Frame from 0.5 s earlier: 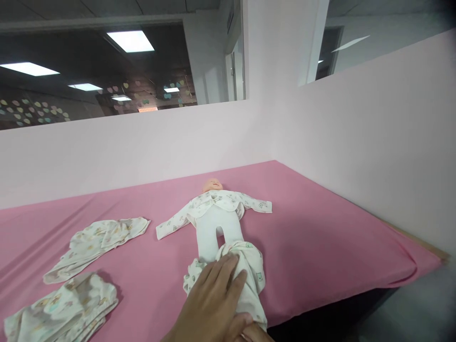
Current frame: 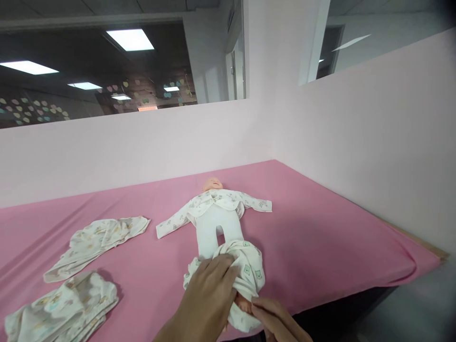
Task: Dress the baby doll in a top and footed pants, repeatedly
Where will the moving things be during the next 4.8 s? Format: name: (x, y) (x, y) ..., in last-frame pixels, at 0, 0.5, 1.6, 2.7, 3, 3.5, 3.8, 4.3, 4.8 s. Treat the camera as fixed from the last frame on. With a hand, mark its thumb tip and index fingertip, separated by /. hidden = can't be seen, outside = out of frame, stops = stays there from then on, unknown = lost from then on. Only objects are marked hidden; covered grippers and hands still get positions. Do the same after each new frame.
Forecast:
white baby pants with green print: (239, 271) (238, 268) (234, 264) (224, 275) (221, 268) (219, 261) (219, 258) stops
left hand: (222, 296)/(243, 276) (229, 311)/(244, 275) (232, 300)/(244, 257) (199, 283)/(200, 280) (191, 253)/(185, 255) (191, 229)/(192, 225) (195, 221)/(192, 222) (196, 218)/(192, 217) (191, 217)/(189, 217)

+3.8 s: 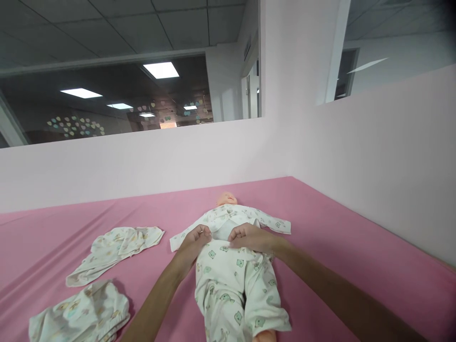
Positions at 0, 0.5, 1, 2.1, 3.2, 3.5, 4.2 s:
left hand: (214, 237)/(210, 237) (215, 234)/(212, 233) (210, 233)/(208, 232) (208, 231)/(209, 233) (213, 248)/(211, 247) (214, 246)/(211, 247) unknown
right hand: (230, 247)/(229, 246) (224, 244)/(218, 239) (234, 246)/(232, 242) (248, 219)/(255, 228) (257, 241)/(258, 242) (257, 239)/(257, 241) (246, 227)/(245, 231)

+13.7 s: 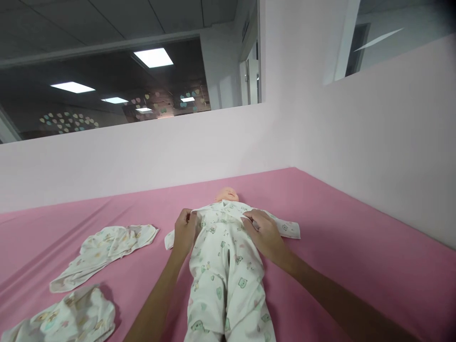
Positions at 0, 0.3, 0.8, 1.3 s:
left hand: (199, 212)/(198, 219) (214, 214)/(210, 213) (208, 201)/(204, 207) (196, 232)/(196, 232)
right hand: (245, 219)/(242, 222) (239, 223)/(240, 225) (248, 215)/(248, 221) (251, 234)/(252, 239)

